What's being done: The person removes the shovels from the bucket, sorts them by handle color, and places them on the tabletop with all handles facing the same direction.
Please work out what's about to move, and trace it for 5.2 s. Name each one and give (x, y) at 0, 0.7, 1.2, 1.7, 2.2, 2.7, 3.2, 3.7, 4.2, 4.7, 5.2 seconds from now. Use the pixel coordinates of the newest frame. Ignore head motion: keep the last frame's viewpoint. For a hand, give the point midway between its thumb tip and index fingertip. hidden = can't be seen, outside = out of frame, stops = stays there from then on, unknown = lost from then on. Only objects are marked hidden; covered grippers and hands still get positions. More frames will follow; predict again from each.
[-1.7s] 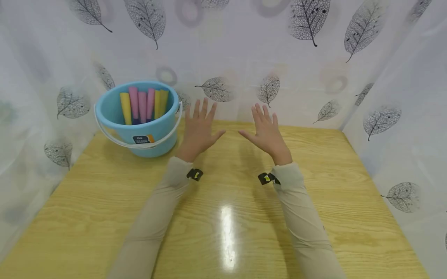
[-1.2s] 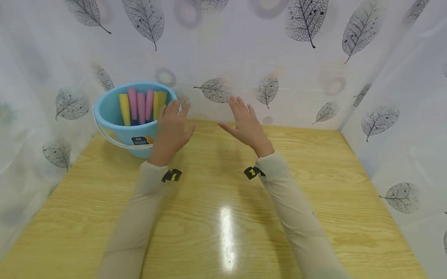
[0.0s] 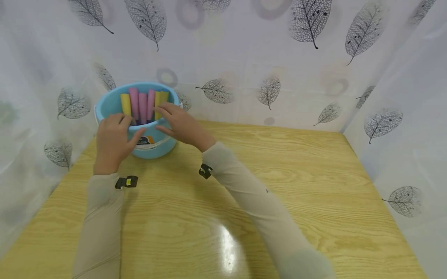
light blue plastic bucket: (139, 122) (143, 123) (155, 126) (167, 130) (178, 134) (188, 134) (194, 135) stops
left hand: (136, 126) (143, 128) (158, 135) (183, 140) (201, 143) (206, 147) (199, 149) (197, 150) (180, 124) (166, 100) (169, 100)
right hand: (153, 118) (160, 125) (178, 129) (196, 128) (207, 125) (216, 128) (218, 133) (217, 136) (222, 128) (226, 112) (219, 112)

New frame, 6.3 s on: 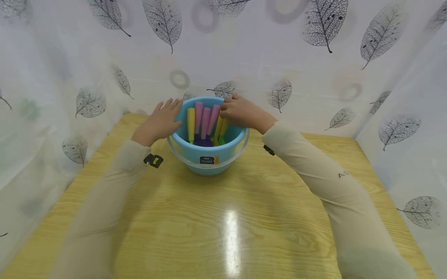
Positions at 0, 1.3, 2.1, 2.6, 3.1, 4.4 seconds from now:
green shovel with yellow handle: (223, 131) (223, 131) (222, 134) (221, 134) (224, 133) (210, 127)
right hand: (225, 119) (225, 122) (226, 125) (227, 128) (231, 121) (229, 110)

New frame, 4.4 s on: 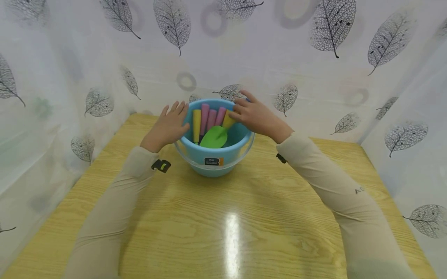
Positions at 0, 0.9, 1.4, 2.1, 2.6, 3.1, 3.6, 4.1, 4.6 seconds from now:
green shovel with yellow handle: (223, 129) (226, 127) (229, 123) (244, 115) (257, 112) (272, 113) (279, 116) (282, 122) (283, 127)
right hand: (235, 113) (241, 114) (245, 113) (260, 110) (274, 110) (286, 112) (293, 116) (295, 122) (296, 128)

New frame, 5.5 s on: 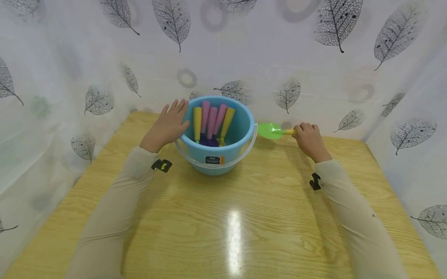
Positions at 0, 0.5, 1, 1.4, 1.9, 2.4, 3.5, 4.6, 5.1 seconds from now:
green shovel with yellow handle: (284, 132) (284, 135) (283, 137) (282, 138) (281, 139) stops
right hand: (294, 133) (295, 138) (294, 140) (292, 140) stops

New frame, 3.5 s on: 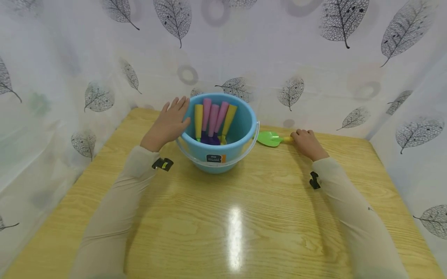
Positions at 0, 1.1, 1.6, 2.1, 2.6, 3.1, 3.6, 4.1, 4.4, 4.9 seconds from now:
right hand: (293, 140) (293, 142) (291, 140) (293, 138) (294, 135) (295, 135) (292, 131) (288, 128) (285, 125) (282, 119)

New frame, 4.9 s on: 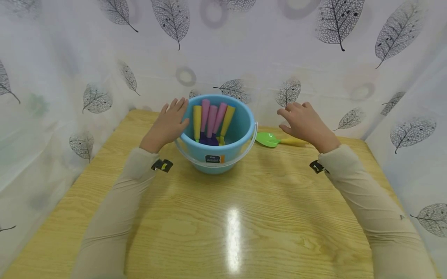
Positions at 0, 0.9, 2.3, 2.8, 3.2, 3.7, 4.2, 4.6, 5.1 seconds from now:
right hand: (280, 120) (259, 112) (223, 119) (225, 121) (227, 123) (226, 125) (224, 123) (224, 125) (228, 122)

